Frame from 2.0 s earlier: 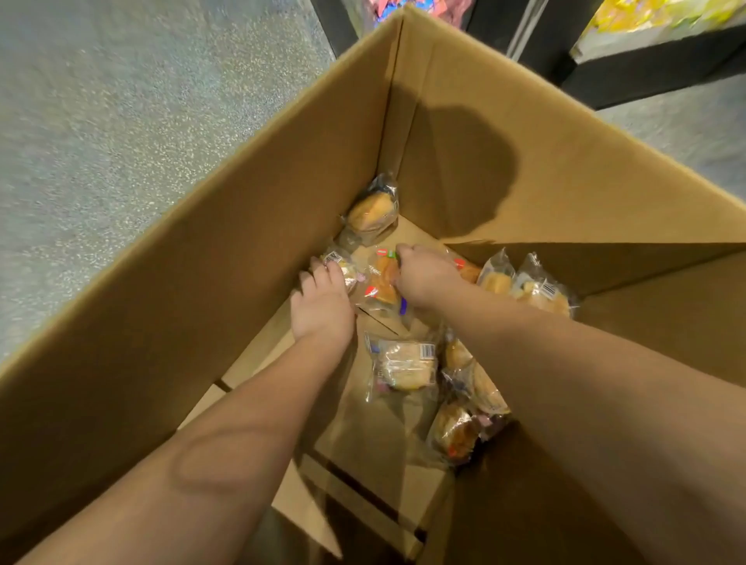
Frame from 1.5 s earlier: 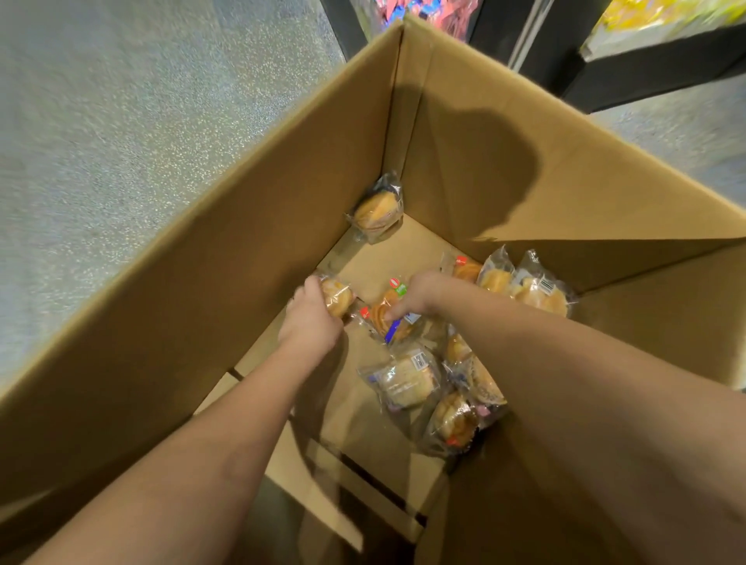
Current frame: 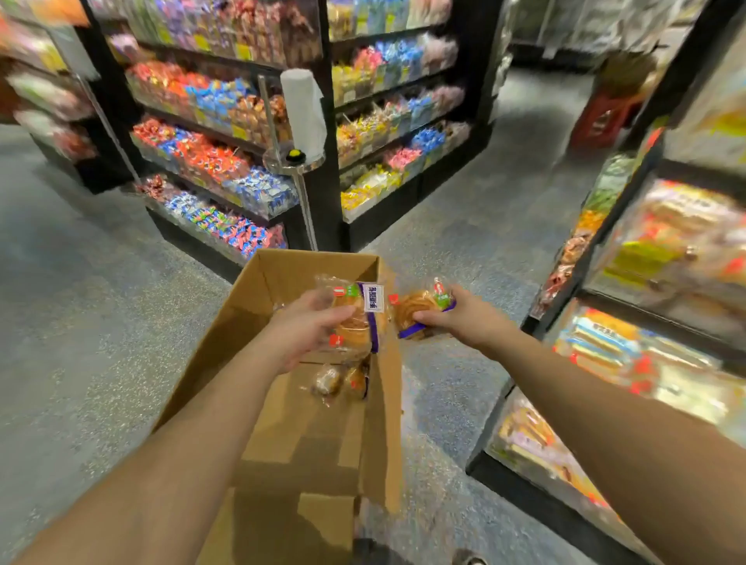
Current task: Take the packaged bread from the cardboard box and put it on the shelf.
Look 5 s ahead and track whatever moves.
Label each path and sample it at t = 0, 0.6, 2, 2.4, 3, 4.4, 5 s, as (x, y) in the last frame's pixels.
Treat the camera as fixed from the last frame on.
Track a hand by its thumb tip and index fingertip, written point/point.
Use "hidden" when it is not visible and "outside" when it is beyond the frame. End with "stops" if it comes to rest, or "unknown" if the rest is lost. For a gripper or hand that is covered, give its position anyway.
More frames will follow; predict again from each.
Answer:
clear-wrapped round bread with purple stripe: (350, 317) outside outside outside outside outside hidden
clear-wrapped round bread with purple stripe: (420, 312) outside outside outside outside outside hidden
left hand: (357, 313)/(348, 297) outside outside outside outside outside outside
right hand: (410, 316)/(426, 298) outside outside outside outside outside outside

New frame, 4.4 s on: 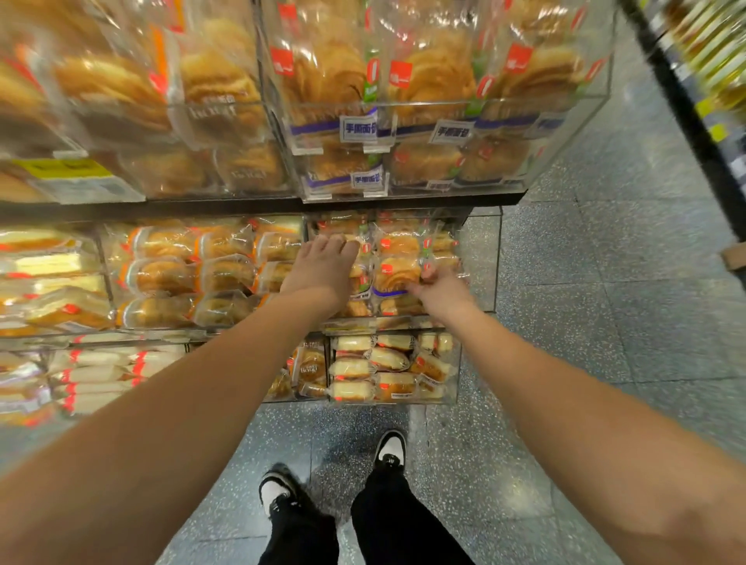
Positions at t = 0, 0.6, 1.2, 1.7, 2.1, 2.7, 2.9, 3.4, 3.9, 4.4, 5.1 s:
left hand: (350, 274)/(354, 238) (7, 341)/(1, 328) unknown
right hand: (408, 283)/(421, 276) (117, 293)/(167, 270) outside outside outside outside outside outside outside outside outside

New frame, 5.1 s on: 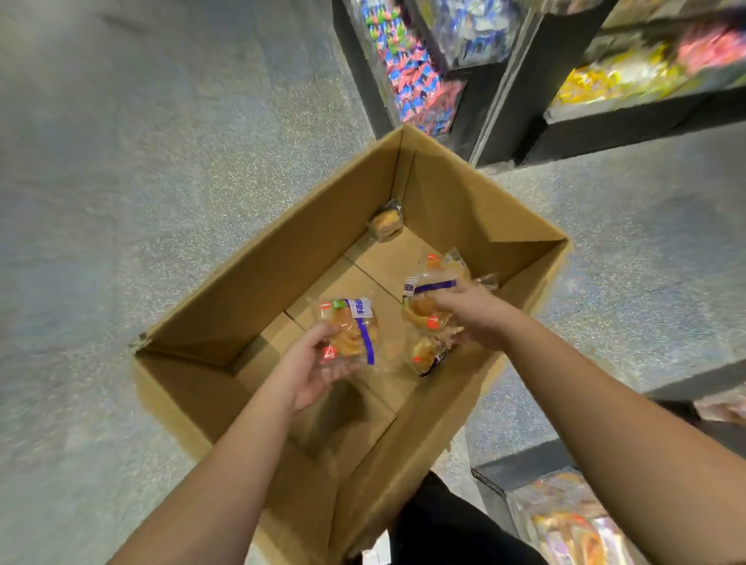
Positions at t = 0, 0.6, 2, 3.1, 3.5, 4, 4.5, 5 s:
clear-wrapped round bread with purple stripe: (347, 330) (390, 519) hidden hidden outside outside outside outside
clear-wrapped round bread with purple stripe: (431, 297) outside hidden hidden hidden outside outside outside
left hand: (340, 327)/(354, 326) (394, 520)/(409, 525) unknown
right hand: (416, 305)/(424, 292) outside/(494, 560) unknown

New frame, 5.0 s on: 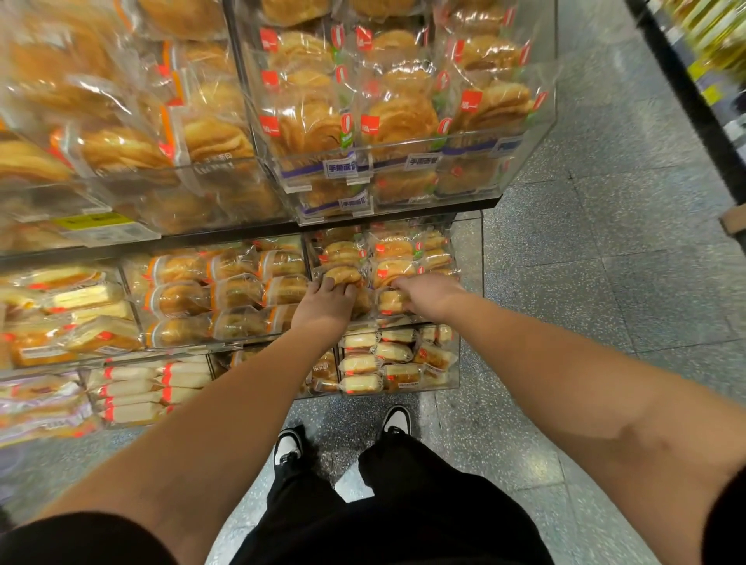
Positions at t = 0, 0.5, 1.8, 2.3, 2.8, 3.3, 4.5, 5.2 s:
clear-wrapped round bread with purple stripe: (343, 278) (329, 297) hidden hidden hidden hidden hidden hidden
left hand: (336, 304)/(348, 283) (290, 317)/(282, 291) outside outside outside outside outside outside
right hand: (408, 301)/(397, 285) (373, 296)/(365, 259) outside outside outside outside outside outside

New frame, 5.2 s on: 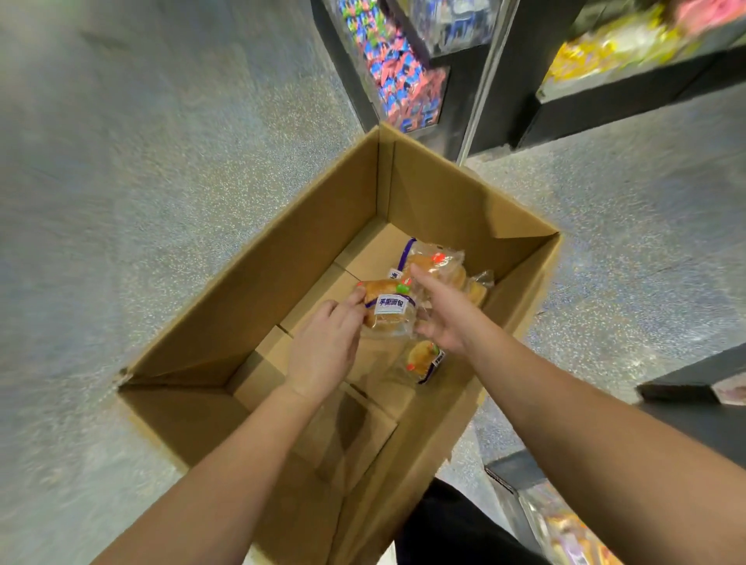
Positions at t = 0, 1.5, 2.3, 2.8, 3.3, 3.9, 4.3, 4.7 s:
clear-wrapped round bread with purple stripe: (387, 306) outside hidden hidden hidden outside outside outside
clear-wrapped round bread with purple stripe: (429, 266) hidden hidden hidden hidden hidden outside outside

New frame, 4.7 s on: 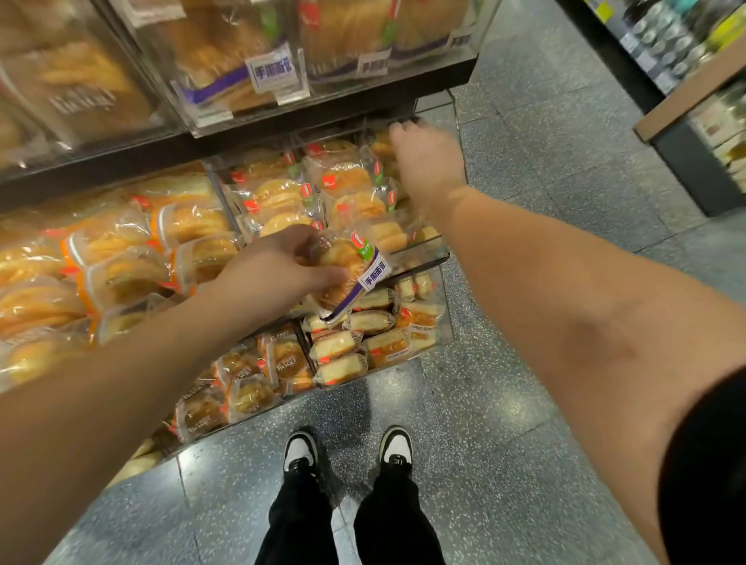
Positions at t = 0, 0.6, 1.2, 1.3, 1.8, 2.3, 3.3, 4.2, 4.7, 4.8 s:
clear-wrapped round bread with purple stripe: (349, 270) (371, 275) (369, 268) (369, 266) (368, 264) (372, 264) (430, 218) (388, 161) (410, 160) (409, 160)
clear-wrapped round bread with purple stripe: (384, 144) (396, 142) (391, 126) (391, 125) (392, 129) (389, 132) (395, 124) stops
left hand: (351, 266)/(321, 232) (381, 276)/(369, 238) (380, 270)/(367, 241) (379, 270)/(367, 240) (377, 267)/(362, 231) (376, 260)/(359, 227) (420, 201)/(407, 178) (371, 201)/(343, 160) (384, 200)/(386, 157) (385, 199)/(392, 156)
right hand: (421, 141)/(404, 123) (435, 181)/(415, 160) (413, 163)/(398, 121) (414, 163)/(399, 129) (419, 161)/(410, 139) (417, 156)/(399, 123) (433, 230)/(437, 210) (407, 167)/(392, 145) (434, 187)/(429, 161) (433, 195)/(424, 160)

